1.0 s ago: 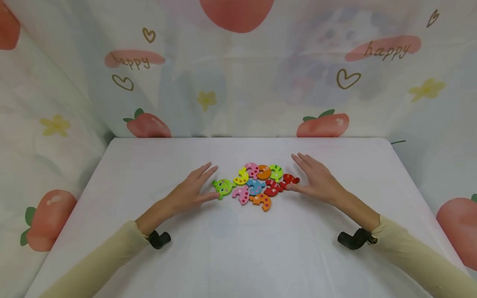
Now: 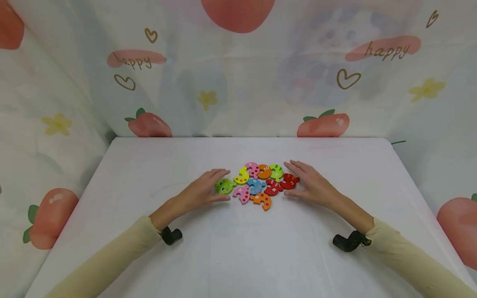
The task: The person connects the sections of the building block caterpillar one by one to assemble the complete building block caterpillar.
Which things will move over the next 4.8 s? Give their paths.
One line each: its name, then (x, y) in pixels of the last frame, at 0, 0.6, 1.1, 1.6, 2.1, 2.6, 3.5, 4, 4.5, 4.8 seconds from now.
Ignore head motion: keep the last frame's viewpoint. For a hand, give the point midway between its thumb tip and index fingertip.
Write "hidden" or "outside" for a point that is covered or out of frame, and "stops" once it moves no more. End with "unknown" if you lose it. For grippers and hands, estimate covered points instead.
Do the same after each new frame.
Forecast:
green caterpillar head block: (224, 186) (225, 186) (217, 186) (200, 179) (193, 176) (192, 176) (192, 176) (191, 174) stops
red caterpillar segment: (289, 181) (288, 181) (282, 175) (231, 178) (209, 178) (204, 178) stops
left hand: (238, 186) (236, 193) (226, 191) (207, 184) (202, 181) (200, 181) (201, 181) (199, 180) (199, 178) (203, 177)
right hand: (293, 179) (295, 185) (287, 177) (238, 179) (216, 179) (210, 178) stops

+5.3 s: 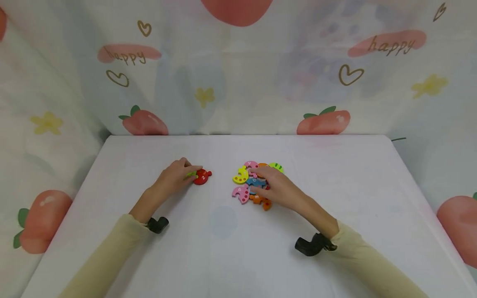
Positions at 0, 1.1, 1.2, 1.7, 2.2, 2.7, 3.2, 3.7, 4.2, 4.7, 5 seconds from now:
green caterpillar head block: (191, 173) (191, 169) (190, 168) (189, 165) stops
orange segment with red dots: (262, 201) (262, 201) (261, 201) (262, 205) (259, 204) (213, 174) (209, 173) stops
right hand: (259, 181) (275, 204) (272, 206) (273, 215) (264, 208) (217, 177) (214, 174) (211, 175) (212, 175) (213, 177) (226, 178)

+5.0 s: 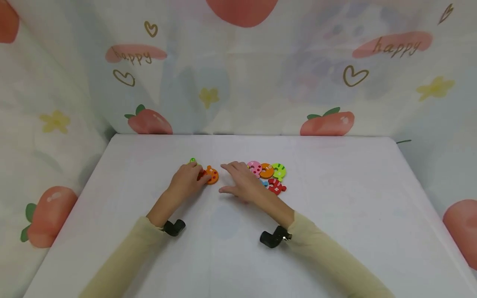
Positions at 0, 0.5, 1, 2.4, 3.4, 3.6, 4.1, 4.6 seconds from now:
red caterpillar segment: (201, 175) (201, 175) (198, 175) (192, 174) stops
orange segment with red dots: (212, 175) (210, 175) (205, 176) (200, 175) (199, 176) stops
left hand: (215, 177) (216, 178) (211, 178) (208, 178) (208, 177) (208, 177) (204, 177) (204, 177)
right hand: (229, 178) (277, 183) (276, 183) (256, 192) (255, 194) (249, 197) (246, 203) (242, 205)

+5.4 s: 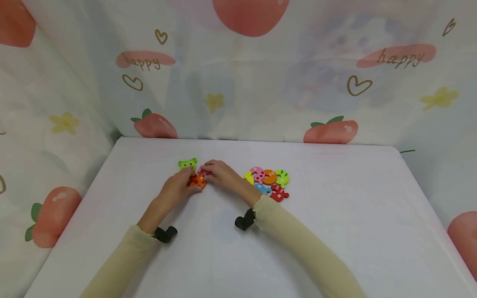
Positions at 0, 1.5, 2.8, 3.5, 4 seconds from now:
green striped segment: (282, 177) (282, 177) (285, 175) (286, 173) (256, 161)
right hand: (211, 173) (284, 176) (290, 177) (289, 173) (260, 162)

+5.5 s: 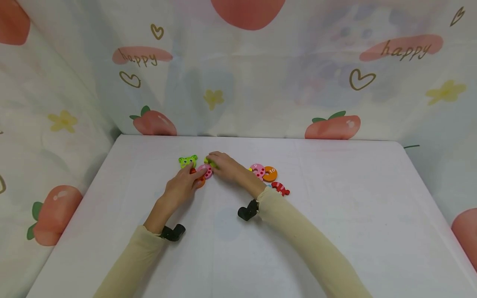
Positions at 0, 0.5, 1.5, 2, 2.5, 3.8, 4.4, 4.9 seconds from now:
right hand: (217, 163) (217, 164) (298, 191) (299, 195) (292, 193) (288, 180) (288, 188) (272, 186)

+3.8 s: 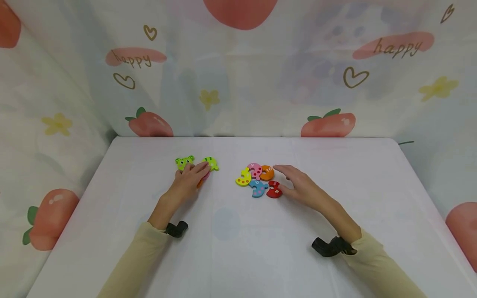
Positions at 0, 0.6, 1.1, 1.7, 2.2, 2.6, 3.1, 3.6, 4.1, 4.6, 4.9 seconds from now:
blue caterpillar segment: (259, 188) (259, 188) (259, 188) (258, 188) (257, 197) (227, 173) (217, 166) stops
left hand: (215, 175) (214, 175) (213, 174) (213, 174) (213, 175) (213, 174) (213, 174) (213, 174) (214, 174) (222, 168) (225, 167)
right hand: (284, 178) (285, 187) (268, 185) (266, 187) (263, 204) (232, 174) (224, 167) (223, 169) (245, 168) (272, 170) (279, 169)

